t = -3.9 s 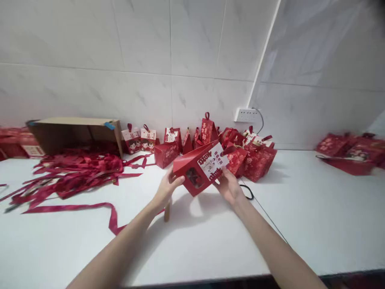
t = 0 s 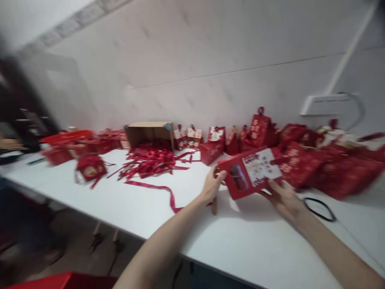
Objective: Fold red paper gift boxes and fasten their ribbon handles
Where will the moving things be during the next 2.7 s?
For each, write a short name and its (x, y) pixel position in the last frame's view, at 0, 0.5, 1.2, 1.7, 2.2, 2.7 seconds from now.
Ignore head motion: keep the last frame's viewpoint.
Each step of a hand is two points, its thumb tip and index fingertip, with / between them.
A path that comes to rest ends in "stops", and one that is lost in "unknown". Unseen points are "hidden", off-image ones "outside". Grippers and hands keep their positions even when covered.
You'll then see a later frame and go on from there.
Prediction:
left hand: (228, 171)/(226, 165) (234, 176)/(228, 162) (227, 166)/(226, 175) (234, 172)/(232, 167) (229, 167)/(236, 169) (231, 174)/(229, 165)
right hand: (270, 179)/(269, 175) (273, 177)/(272, 174) (272, 173)/(266, 180) (281, 170)/(272, 171) (289, 170)/(283, 169) (286, 170)/(283, 171)

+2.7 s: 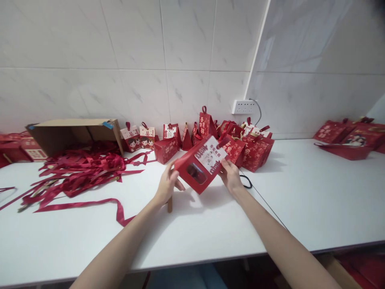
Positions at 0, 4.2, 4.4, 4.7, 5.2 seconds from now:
red gift box with window and white label: (202, 165) outside stops
right hand: (220, 159)/(219, 160) outside outside outside (340, 262)/(333, 266)

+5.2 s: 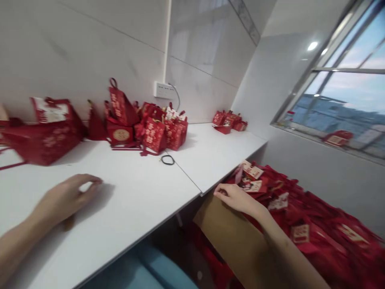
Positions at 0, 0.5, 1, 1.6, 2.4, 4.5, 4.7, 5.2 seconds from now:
red triangular gift box with gold characters: (155, 136) (155, 136) (153, 129) (84, 169) (66, 166) (134, 143) stops
red triangular gift box with gold characters: (45, 142) (45, 142) (45, 142) (45, 142) (45, 142) (100, 172) (95, 174) (93, 179)
red gift box with round emblem and gold cord: hidden hidden hidden (114, 152) (160, 132) (155, 141) stops
left hand: (96, 186)/(98, 185) (95, 190)/(105, 190) (84, 185)/(95, 183) (87, 177)/(75, 159) (60, 178)/(53, 164) (92, 190)/(87, 169) (84, 163)/(73, 143) (81, 160)/(78, 160)
right hand: (215, 194)/(214, 198) (155, 148)/(158, 144) (157, 129)/(163, 124) (108, 162)/(106, 160) (151, 144)/(163, 131) (120, 153)/(126, 139) (105, 164)/(107, 155) (96, 145)/(93, 147)

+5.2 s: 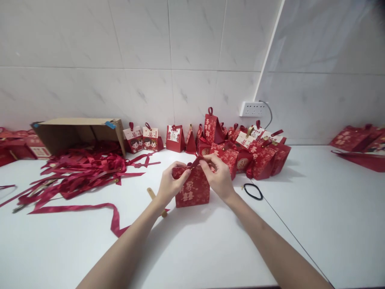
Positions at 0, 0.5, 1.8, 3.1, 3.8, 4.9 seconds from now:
red triangular gift box with gold characters: (192, 186) (190, 190) (186, 195) (187, 196) (186, 197) (200, 169)
left hand: (190, 169)/(187, 168) (192, 171)/(185, 163) (181, 174)/(190, 164) (186, 173)/(184, 154) (187, 175)/(190, 174) (190, 174)/(182, 160)
right hand: (202, 160)/(199, 161) (197, 168)/(191, 162) (194, 179)/(188, 180) (195, 173)/(190, 172) (195, 174)/(191, 175) (219, 158)/(217, 158)

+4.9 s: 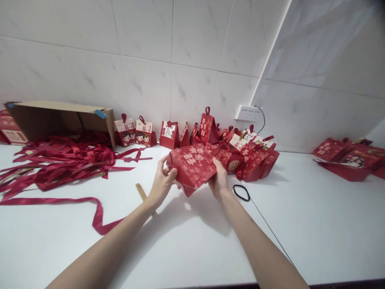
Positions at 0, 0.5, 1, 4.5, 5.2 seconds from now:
red triangular gift box with gold characters: (220, 154) (220, 154) (220, 154) (220, 154) (207, 163)
left hand: (182, 172)/(175, 158) (175, 162)/(175, 164) (172, 160)/(175, 161) (183, 185)/(184, 182) (171, 179)/(176, 175)

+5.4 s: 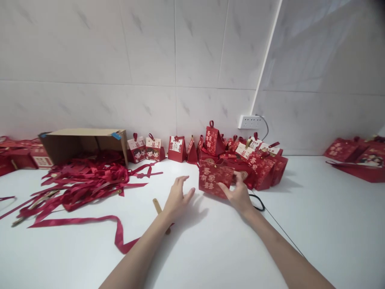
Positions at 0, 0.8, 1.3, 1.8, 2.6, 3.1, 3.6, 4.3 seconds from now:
red triangular gift box with gold characters: (217, 180) (200, 187) (193, 195) (199, 203) stops
left hand: (191, 188)/(190, 178) (185, 180)/(180, 179) (189, 180)/(186, 180) (197, 184)/(193, 188) (198, 188)/(206, 180) (199, 186)/(205, 179) stops
right hand: (219, 183)/(226, 173) (203, 197)/(209, 185) (209, 197)/(206, 188) (205, 184)/(205, 188) (207, 187)/(206, 186) (207, 186)/(206, 186) (206, 185)/(205, 184) (207, 184)/(209, 187)

